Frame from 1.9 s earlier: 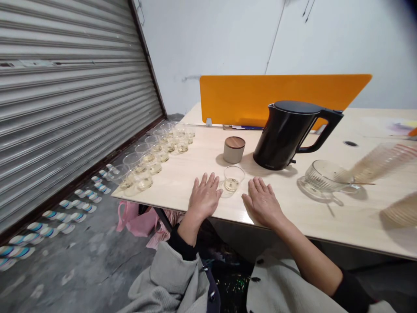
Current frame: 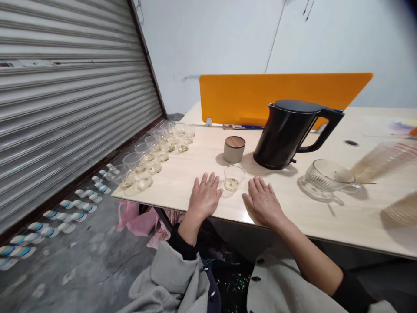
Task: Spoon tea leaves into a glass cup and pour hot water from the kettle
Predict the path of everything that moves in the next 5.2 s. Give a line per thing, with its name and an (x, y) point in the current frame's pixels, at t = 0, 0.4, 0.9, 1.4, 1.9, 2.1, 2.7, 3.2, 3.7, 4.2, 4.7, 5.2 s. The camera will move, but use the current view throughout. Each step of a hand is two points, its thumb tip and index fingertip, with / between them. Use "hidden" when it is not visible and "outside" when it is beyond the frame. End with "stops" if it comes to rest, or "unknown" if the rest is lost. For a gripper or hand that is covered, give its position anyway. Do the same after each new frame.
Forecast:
clear plastic cup of tea: (233, 178) (233, 178) (232, 176) (190, 160) (181, 150) (179, 149) (176, 150) stops
right hand: (245, 194)/(251, 181) (243, 193)/(250, 178) (229, 180)/(237, 165) (190, 155)/(199, 142) (177, 152)/(184, 143) (176, 152)/(183, 145) (174, 152)/(183, 148) (173, 152)/(184, 149) (174, 151)/(183, 147) (173, 152)/(182, 149) (180, 156)/(186, 147) (401, 180)/(402, 175)

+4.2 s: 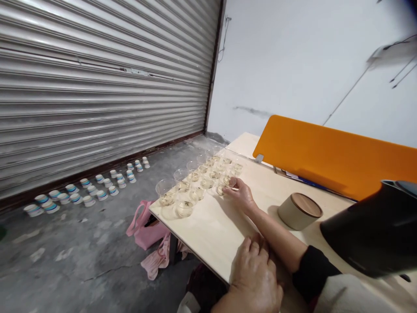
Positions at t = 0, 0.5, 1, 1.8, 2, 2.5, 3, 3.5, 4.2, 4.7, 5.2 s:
clear plastic cup: hidden hidden hidden hidden hidden outside (306, 257) (297, 260) (305, 260) stops
left hand: (288, 283)/(273, 248) (285, 286)/(272, 249) (274, 284)/(268, 257) (268, 287)/(269, 263) (271, 289)/(272, 265) (277, 281)/(270, 253) (280, 280)/(272, 251) (278, 279)/(272, 252) (280, 282)/(274, 254) (281, 281)/(272, 250) (299, 279)/(281, 227)
right hand: (223, 188)/(232, 186) (231, 197)/(238, 187) unknown

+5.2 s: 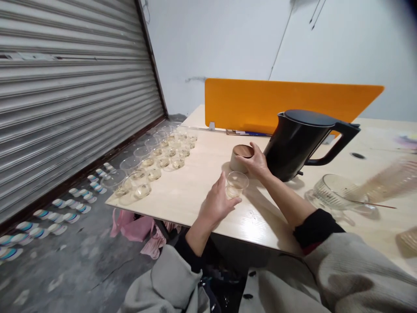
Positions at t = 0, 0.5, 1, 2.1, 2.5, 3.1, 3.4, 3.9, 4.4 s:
clear plastic cup: (236, 185) (244, 188) (242, 188) stops
gray ceramic tea canister: (241, 159) (244, 160) (247, 158) (244, 215) stops
round wooden lid: (243, 151) (246, 152) (250, 149) (251, 211) (250, 212) (252, 211) (283, 210) (297, 219) (293, 214)
left hand: (238, 199)/(224, 171) (248, 196)/(237, 179) (244, 201)/(230, 175) (255, 229)/(233, 199) (249, 223)/(234, 199) (249, 224)/(234, 199) (257, 232)/(235, 200) (254, 231)/(234, 201) (253, 232)/(234, 201)
right hand: (235, 156)/(248, 141) (239, 157)/(249, 142) (241, 154)/(253, 139) (239, 229)/(255, 189) (239, 220)/(251, 190) (241, 219)/(250, 192) (267, 214)/(279, 188) (290, 226)/(297, 209) (367, 219)/(379, 218)

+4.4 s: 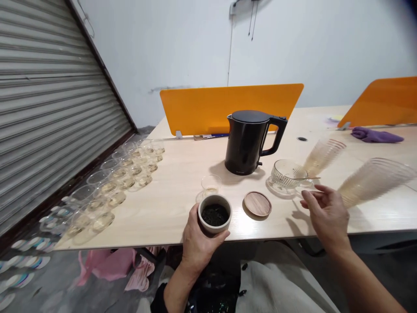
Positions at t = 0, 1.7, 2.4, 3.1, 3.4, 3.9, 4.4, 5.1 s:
long gold spoon: (305, 178) hidden (225, 210) (225, 208) (226, 204) (232, 197) (236, 176) (247, 171)

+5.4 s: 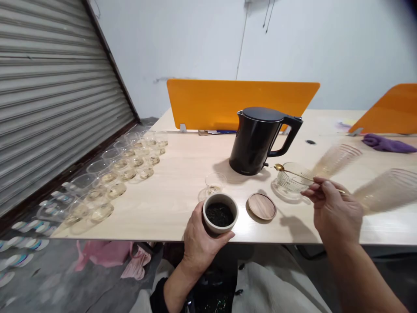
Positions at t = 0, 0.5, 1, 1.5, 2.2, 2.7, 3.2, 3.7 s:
gray ceramic tea canister: (220, 215) (217, 217) (217, 217) (217, 217) (192, 206) (200, 160) (211, 159) (213, 159)
long gold spoon: (304, 177) (317, 183) stops
left hand: (227, 229)/(204, 201) (224, 230)/(201, 204) (224, 230)/(201, 203) (224, 230)/(201, 204) (203, 215)/(175, 194) (206, 168)/(193, 153) (217, 167)/(208, 153) (218, 169)/(211, 151)
right hand: (322, 179)/(318, 179) (327, 184)/(322, 181) (326, 193)/(349, 181) (279, 181)/(276, 175) (287, 191)/(297, 170) (268, 201)/(265, 187) (267, 199)/(264, 187) (264, 198)/(259, 188)

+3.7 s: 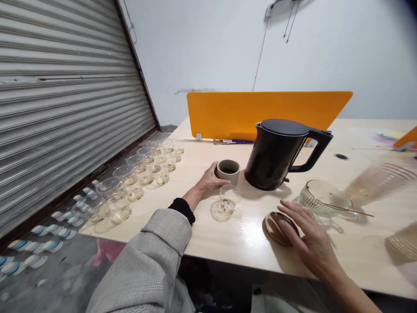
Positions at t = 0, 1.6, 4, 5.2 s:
black electric kettle: (274, 155) (275, 160) (327, 239) (302, 219)
left hand: (232, 183)/(226, 163) (296, 221)/(273, 181) (351, 298)/(292, 220) (322, 262)/(283, 211)
right hand: (284, 221)/(278, 208) (305, 141)/(316, 151) (327, 168)/(367, 174) unknown

